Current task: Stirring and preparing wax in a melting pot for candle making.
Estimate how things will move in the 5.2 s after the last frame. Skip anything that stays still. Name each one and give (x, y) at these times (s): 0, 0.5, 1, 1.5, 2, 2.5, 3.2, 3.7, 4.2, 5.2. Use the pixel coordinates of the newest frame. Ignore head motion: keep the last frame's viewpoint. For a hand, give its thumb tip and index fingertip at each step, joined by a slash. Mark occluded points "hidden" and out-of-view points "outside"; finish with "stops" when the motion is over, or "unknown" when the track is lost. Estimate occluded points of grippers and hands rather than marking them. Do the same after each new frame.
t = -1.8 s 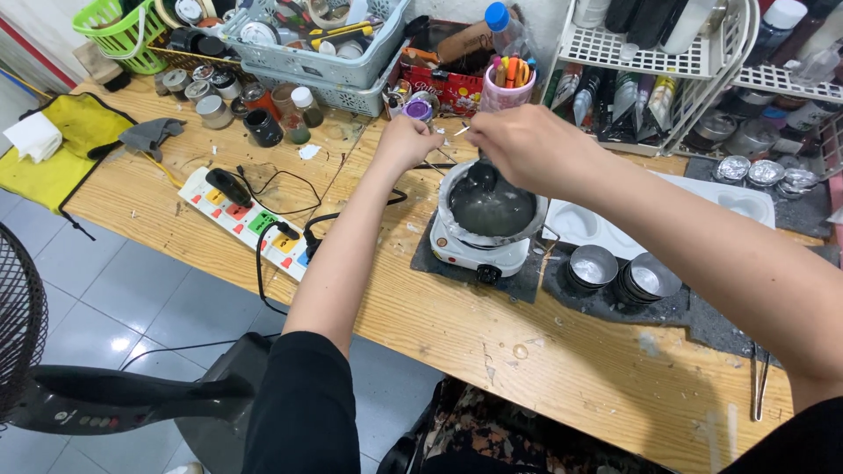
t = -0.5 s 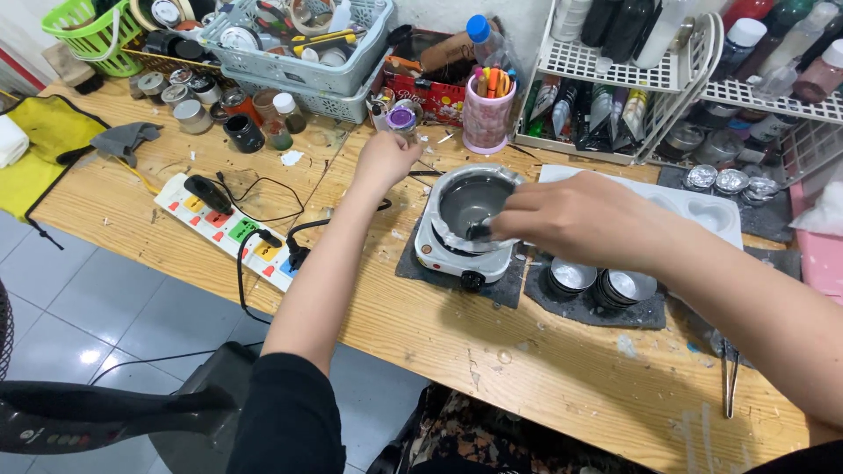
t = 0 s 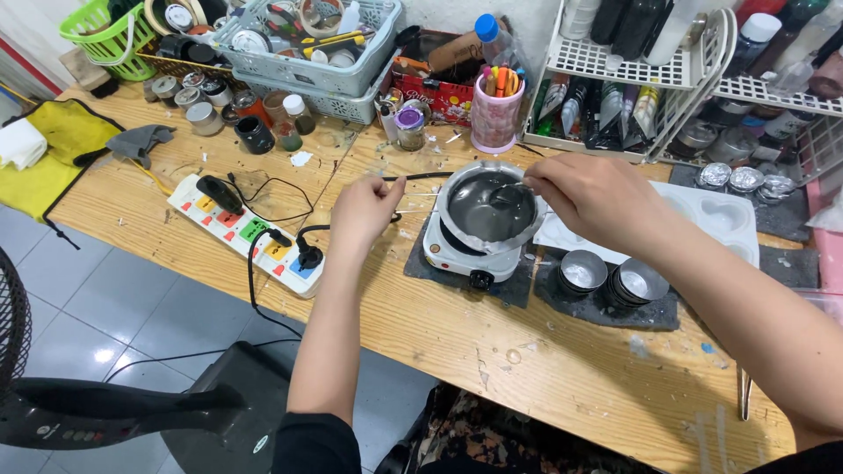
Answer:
metal spoon: (514, 190) (526, 201) (511, 188) (508, 207) (516, 184) (514, 213) (524, 201) (531, 202) (532, 207) (515, 190)
left hand: (404, 181)/(387, 208) (417, 265)/(430, 275) (469, 297)/(490, 288) (486, 299)/(505, 291) (486, 260)/(509, 283) (491, 263)/(524, 276) (491, 291)/(504, 281) (487, 302)/(496, 295) stops
right hand: (532, 190)/(535, 181) (542, 186)/(546, 182) (552, 178)/(544, 178) (550, 182)/(537, 193) (540, 185)/(536, 178) (529, 190)/(533, 191) (551, 170)/(544, 179) (552, 179)/(552, 182) (562, 179)/(558, 189) (575, 170)/(562, 176)

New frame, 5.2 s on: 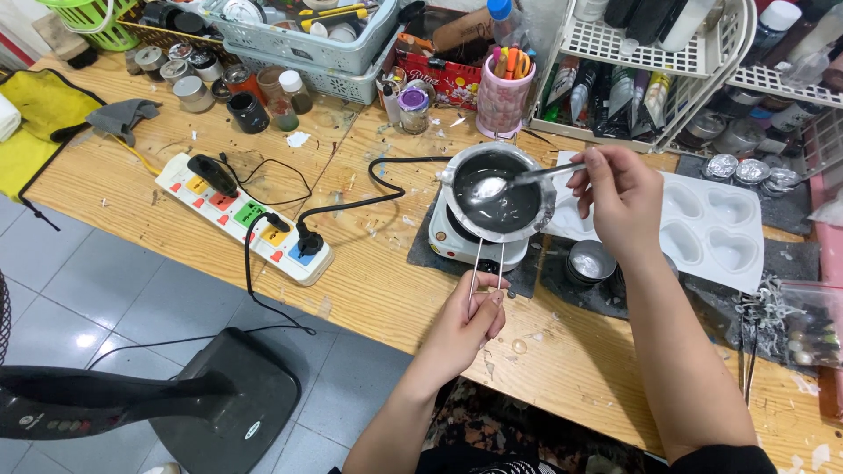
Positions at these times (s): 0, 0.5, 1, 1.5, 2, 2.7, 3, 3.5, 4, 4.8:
metal spoon: (526, 178) (529, 197) (540, 191) (534, 167) (524, 187) (525, 195) (540, 173) (528, 187) (548, 189) (545, 177)

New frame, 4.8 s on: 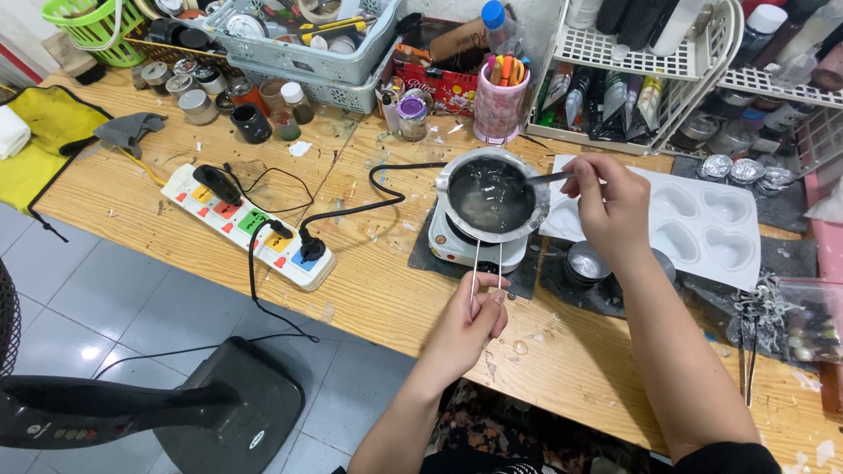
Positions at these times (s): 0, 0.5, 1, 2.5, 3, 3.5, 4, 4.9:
metal spoon: (539, 179) (526, 186) (532, 201) (537, 188) (521, 177) (527, 201) (534, 175) (523, 177)
right hand: (580, 163)/(571, 168) (588, 160)/(571, 173) (575, 166)/(561, 180) (575, 166)/(566, 175) (592, 169)/(576, 172) (571, 169)/(558, 182) (592, 171)/(579, 174) (592, 164)/(577, 167)

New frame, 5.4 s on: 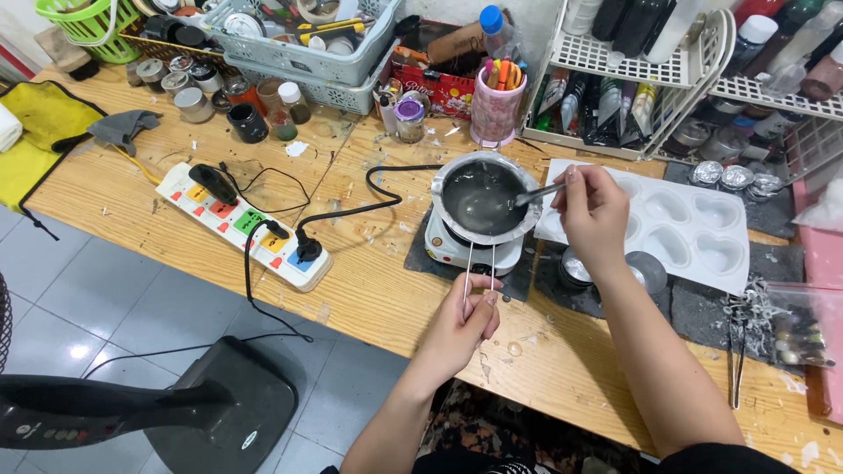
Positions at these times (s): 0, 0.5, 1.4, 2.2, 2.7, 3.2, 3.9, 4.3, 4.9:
metal spoon: (531, 196) (522, 187) (518, 187) (514, 204) (525, 185) (518, 197) (521, 203) (528, 184) (539, 188)
right hand: (569, 172)/(558, 181) (589, 168)/(572, 175) (583, 173)/(566, 178) (571, 174)/(556, 186) (562, 186)/(557, 188) (582, 170)/(564, 181) (570, 174)/(558, 188) (602, 163)/(583, 171) (572, 176)/(568, 181)

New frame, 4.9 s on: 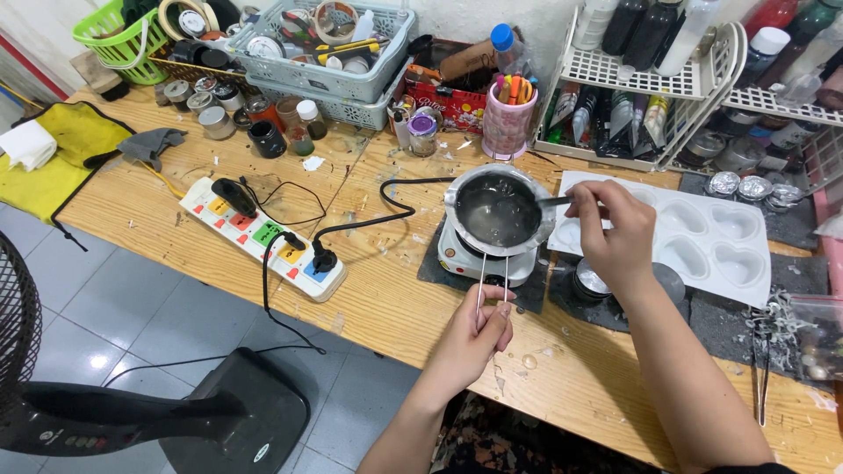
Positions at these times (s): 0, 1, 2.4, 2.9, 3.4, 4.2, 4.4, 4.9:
metal spoon: (544, 201) (541, 203) (526, 219) (539, 199) (529, 208) (533, 220) (540, 206) (533, 221)
right hand: (576, 189)/(573, 194) (572, 199)/(568, 202) (574, 192)/(560, 203) (566, 204)/(563, 200) (591, 187)/(573, 195) (580, 192)/(567, 203) (599, 187)/(584, 195) (555, 212)/(552, 209)

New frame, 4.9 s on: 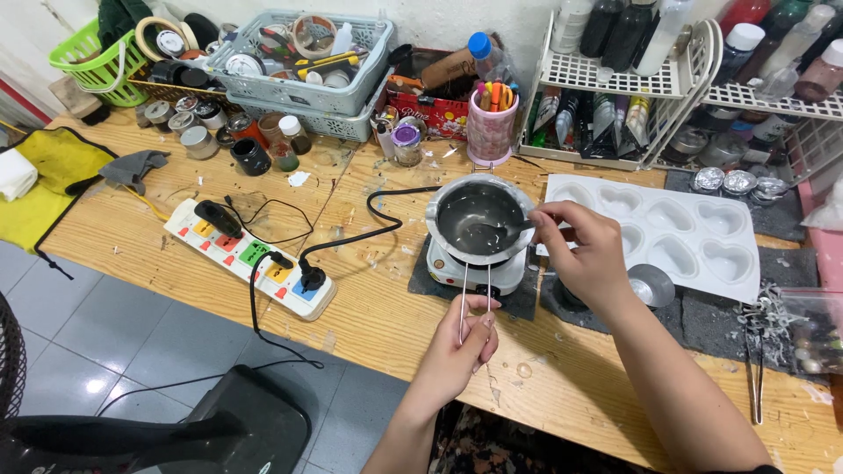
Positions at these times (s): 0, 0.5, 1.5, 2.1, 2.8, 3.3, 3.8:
metal spoon: (516, 226) (526, 204) (517, 226) (528, 223) (528, 212) (524, 217) (523, 230)
left hand: (491, 317)/(498, 309) (493, 318)/(498, 309) (507, 326)/(509, 313) stops
right hand: (537, 217)/(534, 214) (556, 204)/(543, 202) (562, 218)/(571, 236) (562, 214)/(573, 224) (564, 210)/(576, 218) (556, 211)/(564, 222) (557, 217)/(569, 238)

